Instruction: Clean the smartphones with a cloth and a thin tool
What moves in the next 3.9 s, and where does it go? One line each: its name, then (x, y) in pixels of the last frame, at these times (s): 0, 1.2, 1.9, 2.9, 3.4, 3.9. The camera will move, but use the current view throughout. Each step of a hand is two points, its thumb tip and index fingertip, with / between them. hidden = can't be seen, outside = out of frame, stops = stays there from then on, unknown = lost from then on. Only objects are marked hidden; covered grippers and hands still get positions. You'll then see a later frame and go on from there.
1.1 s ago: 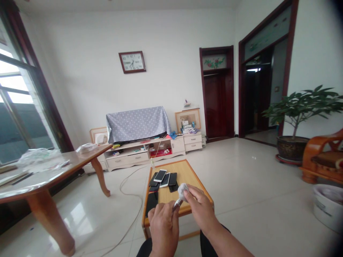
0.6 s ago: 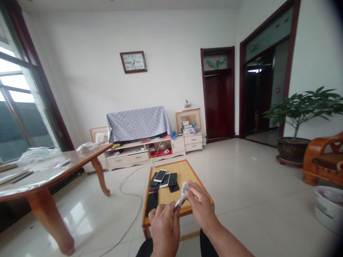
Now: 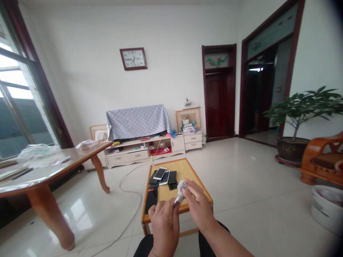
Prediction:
white smartphone: (177, 203) (178, 206) (176, 207) (175, 207) (175, 210) hidden
small white cloth: (181, 188) (184, 191) (179, 190) (178, 189) (174, 195) (175, 196)
right hand: (185, 191)/(182, 185) (184, 196)/(181, 191) (179, 195)/(178, 198) (177, 192)/(177, 196) (178, 192)/(177, 195) (178, 201)/(176, 202)

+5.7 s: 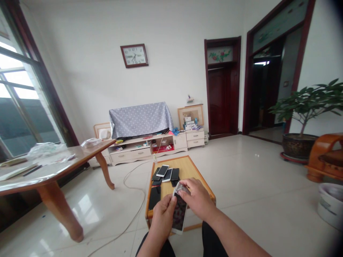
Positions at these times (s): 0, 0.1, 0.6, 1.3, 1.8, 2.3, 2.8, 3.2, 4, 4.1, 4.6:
white smartphone: (180, 209) (180, 211) (183, 197) (182, 195) (181, 197) (181, 195) (180, 197) (182, 196) (184, 197) (186, 196) (194, 196)
small white cloth: (181, 188) (181, 191) (191, 179) (188, 182) (183, 191) (177, 197) (179, 193) (176, 200) (183, 191) (178, 197) (197, 187)
right hand: (182, 192)/(180, 186) (181, 193)/(179, 189) (191, 179)/(188, 178) (188, 183)/(187, 184) (185, 191)/(183, 193) (180, 195)/(179, 199) (183, 190)/(181, 194) (179, 199)/(174, 198) (186, 191)/(181, 190) (182, 197)/(176, 195) (199, 188)/(193, 187)

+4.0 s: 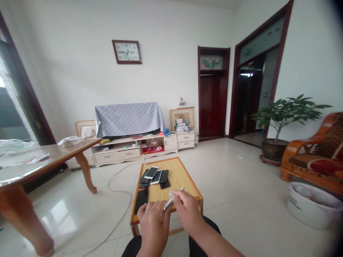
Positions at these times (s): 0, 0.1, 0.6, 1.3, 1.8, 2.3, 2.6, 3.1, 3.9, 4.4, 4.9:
white smartphone: (173, 201) (174, 199) (182, 199) (188, 200) (189, 204) (188, 201) (186, 200) (183, 200) (178, 203) (176, 208) (176, 204)
small white cloth: (171, 194) (166, 201) (186, 190) (183, 197) (191, 198) (194, 198) (195, 187) (188, 191) (183, 192) (175, 200) (181, 192)
left hand: (168, 207)/(170, 209) (168, 208)/(170, 211) (180, 203)/(180, 204) (185, 203)/(185, 208) (188, 205)/(186, 210) (187, 198)/(187, 195) (186, 201)/(185, 206) (184, 204)/(185, 206) (179, 206)/(180, 208) (175, 208)/(178, 211) (176, 208)/(178, 210)
right hand: (175, 194)/(170, 193) (170, 201)/(165, 199) (188, 191)/(182, 190) (188, 198)/(182, 194) (193, 203)/(188, 201) (193, 191)/(187, 190) (198, 184)/(192, 184) (191, 193)/(186, 191) (184, 195)/(179, 193) (180, 197)/(176, 199) (182, 193)/(179, 195)

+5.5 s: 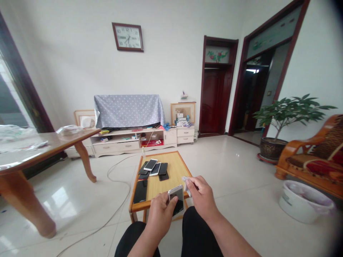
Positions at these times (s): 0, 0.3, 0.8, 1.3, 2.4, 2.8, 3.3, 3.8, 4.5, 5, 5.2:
white smartphone: (177, 201) (178, 209) (184, 190) (179, 191) (176, 191) (175, 192) (173, 194) (174, 193) (174, 193) (173, 191) (175, 190)
small white cloth: (186, 183) (180, 189) (193, 178) (186, 180) (171, 193) (169, 195) (179, 186) (184, 183) (167, 197) (184, 181) (173, 189)
left hand: (177, 197)/(177, 201) (180, 200)/(182, 203) (181, 195)/(183, 197) (177, 196)/(177, 198) (171, 198)/(172, 202) (169, 200)/(170, 204) (171, 200)/(171, 203) (171, 200)/(170, 203) (168, 200)/(169, 205) (169, 195)/(169, 195) (171, 193)/(171, 193)
right hand: (189, 181)/(184, 181) (180, 192)/(175, 188) (194, 174)/(190, 171) (189, 186)/(183, 178) (176, 194)/(170, 190) (173, 197)/(167, 195) (180, 186)/(176, 187) (183, 184)/(179, 185) (172, 197)/(166, 197) (181, 185)/(179, 181) (177, 191)/(175, 192)

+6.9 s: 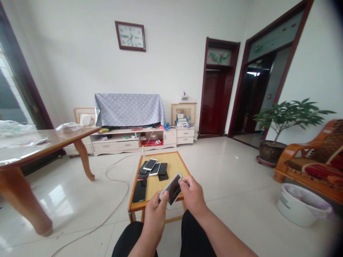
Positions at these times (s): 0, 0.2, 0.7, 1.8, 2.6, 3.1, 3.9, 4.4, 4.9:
white smartphone: (173, 189) (171, 189) (171, 191) (169, 203) (170, 205) (171, 202) (167, 203) (172, 213) (173, 196)
small white cloth: (182, 182) (169, 202) (178, 186) (170, 195) (177, 200) (178, 187) (169, 202) (177, 190) (186, 185)
left hand: (168, 192)/(171, 190) (167, 192)/(168, 190) (166, 193)/(169, 192) (171, 201)/(171, 205) (165, 192)/(166, 192) (170, 199)/(168, 207) (167, 204)/(168, 209) (173, 202)/(175, 202) (177, 205)/(163, 190)
right hand: (181, 185)/(180, 188) (174, 196)/(173, 199) (179, 187)/(178, 190) (174, 197)/(169, 197) (172, 194)/(169, 197) (180, 182)/(176, 185) (173, 197)/(166, 192) (177, 194)/(173, 185) (181, 183)/(180, 183)

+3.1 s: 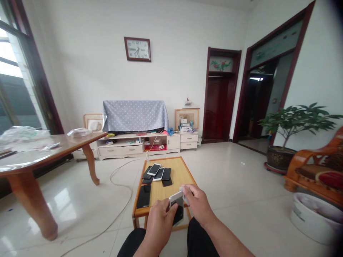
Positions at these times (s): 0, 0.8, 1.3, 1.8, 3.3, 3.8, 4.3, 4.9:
white smartphone: (176, 207) (172, 208) (177, 218) (178, 202) (173, 204) (169, 205) (170, 200) (170, 200)
small white cloth: (183, 192) (175, 206) (182, 195) (190, 191) (182, 187) (170, 197) (179, 192) (175, 204)
left hand: (176, 204)/(173, 212) (172, 209)/(173, 215) (179, 207)/(181, 207) (182, 210)/(168, 194) (173, 212)/(167, 199) (169, 212)/(166, 199) (170, 208)/(163, 196) (170, 208)/(162, 197)
right hand: (185, 187)/(181, 190) (178, 202)/(171, 196) (182, 199)/(178, 190) (186, 188)/(184, 188) (182, 191)/(180, 192) (173, 193)/(172, 194) (179, 194)/(178, 196) (178, 199)/(178, 202)

